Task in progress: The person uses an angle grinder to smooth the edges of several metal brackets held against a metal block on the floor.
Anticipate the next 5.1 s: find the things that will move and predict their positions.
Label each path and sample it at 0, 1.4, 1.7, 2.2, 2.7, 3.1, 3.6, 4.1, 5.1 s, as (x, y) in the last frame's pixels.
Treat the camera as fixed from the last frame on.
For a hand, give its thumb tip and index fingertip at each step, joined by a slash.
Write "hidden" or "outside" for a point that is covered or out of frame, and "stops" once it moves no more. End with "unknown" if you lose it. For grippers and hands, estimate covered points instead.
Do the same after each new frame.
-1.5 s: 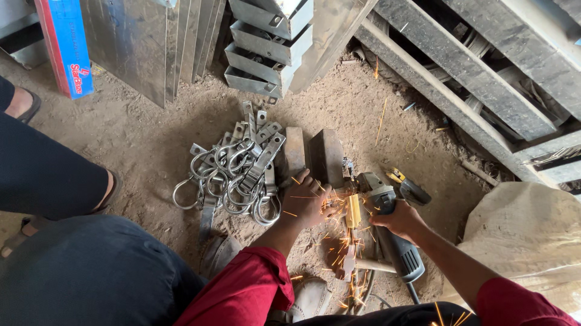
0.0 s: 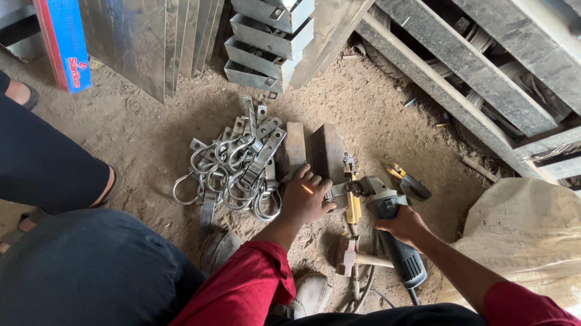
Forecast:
angle grinder: (393, 228) (389, 219) (389, 216) (421, 193) (452, 179) (445, 181) (422, 175) (423, 177) (430, 190)
metal bracket with ring: (334, 195) (336, 199) (336, 194) (321, 174) (274, 133) (270, 133) hidden hidden hidden
metal bracket with ring: hidden hidden hidden hidden hidden hidden (200, 170) (198, 168) (297, 159)
left hand: (334, 207)/(327, 183) (334, 207)/(327, 183) (333, 207)/(326, 184) (316, 190)/(311, 165) (276, 152)/(261, 130) (266, 145)/(256, 121) (211, 183)/(202, 173) (214, 179)/(201, 168) (309, 170)/(300, 168)
right hand: (374, 227)/(387, 216) (370, 217)/(385, 205) (369, 216)/(384, 200) (408, 185)/(417, 182) (438, 167)/(445, 166) (427, 169)/(436, 173) (405, 167)/(420, 167) (407, 169)/(420, 171) (414, 183)/(427, 185)

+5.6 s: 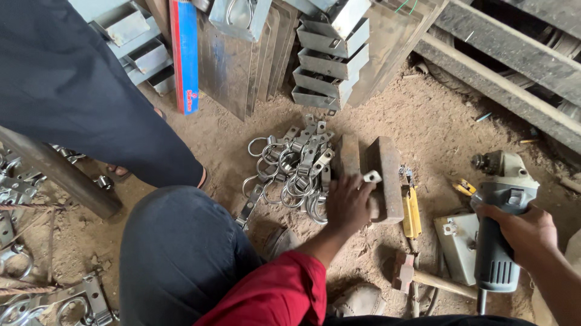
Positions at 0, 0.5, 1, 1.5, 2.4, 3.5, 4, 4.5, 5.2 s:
angle grinder: (501, 222) (495, 222) (502, 230) (500, 241) (458, 250) (453, 255) stops
metal bracket with ring: (363, 184) (341, 183) (349, 185) (390, 202) stops
left hand: (369, 198)/(369, 182) (332, 202)/(349, 180) (342, 199)/(357, 180) (386, 214)/(398, 215) (387, 213)/(373, 201) (388, 211)/(374, 201) stops
right hand: (480, 208)/(494, 214) (474, 210)/(490, 214) (480, 216)/(498, 223) (481, 226)/(493, 226) (435, 243)/(446, 235) (427, 248)/(443, 243) (430, 249)/(450, 244) (431, 251)/(452, 246) (432, 251)/(456, 245)

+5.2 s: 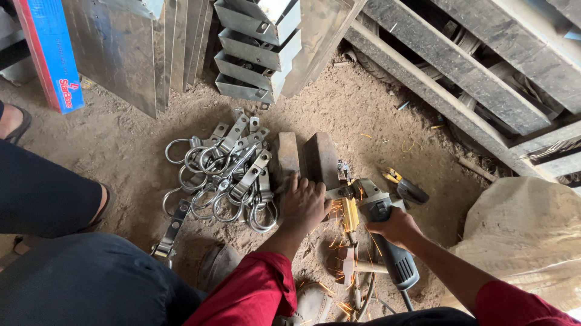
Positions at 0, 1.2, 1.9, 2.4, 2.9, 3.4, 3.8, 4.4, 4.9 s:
right hand: (367, 229)/(385, 220) (366, 221)/(384, 210) (365, 218)/(383, 208) (365, 219)/(380, 207) (366, 220)/(378, 209) (365, 221)/(381, 211) (368, 228)/(383, 220) (368, 229)/(384, 219) (370, 233)/(387, 221)

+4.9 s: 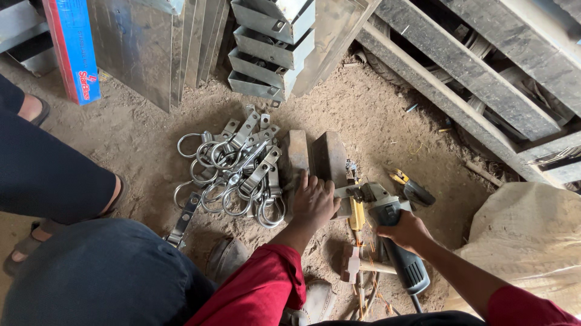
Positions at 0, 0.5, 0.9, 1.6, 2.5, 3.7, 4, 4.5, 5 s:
angle grinder: (396, 236) (396, 238) (395, 235) (396, 235) (392, 227) (392, 228) (400, 241) (411, 226) (396, 236)
left hand: (340, 199)/(324, 190) (339, 199)/(324, 190) (339, 200)/(324, 191) (340, 200)/(324, 191) (339, 201)/(323, 191) (340, 200)/(324, 190) (340, 196)/(325, 184) (320, 193)/(327, 184) (329, 214)/(318, 189)
right hand: (376, 233)/(393, 222) (376, 233)/(391, 223) (375, 231)/(388, 220) (377, 231)/(388, 223) (372, 224)/(390, 213) (372, 224)/(386, 213) (382, 231)/(390, 225) (399, 217)/(406, 213) (378, 231)/(391, 220)

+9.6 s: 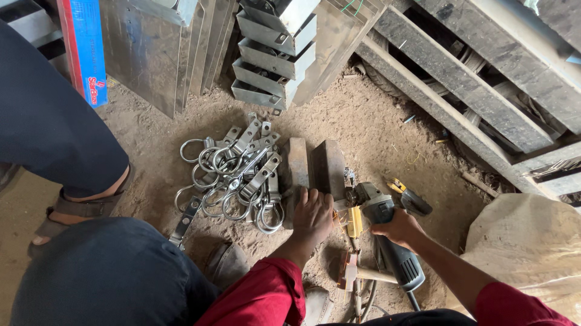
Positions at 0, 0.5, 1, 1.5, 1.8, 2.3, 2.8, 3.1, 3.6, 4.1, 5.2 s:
angle grinder: (389, 235) (389, 237) (390, 239) (392, 243) (391, 246) (391, 248) (392, 248) (392, 244) (388, 238) (390, 242) (391, 248)
right hand: (371, 232)/(387, 220) (371, 233)/(389, 220) (370, 235)/(390, 225) (372, 239)/(390, 231) (373, 242)/(388, 236) (372, 242)/(390, 234) (372, 244)/(390, 236) (372, 238)/(388, 229) (370, 235)/(385, 226) (371, 237)/(387, 230) (373, 242)/(391, 232)

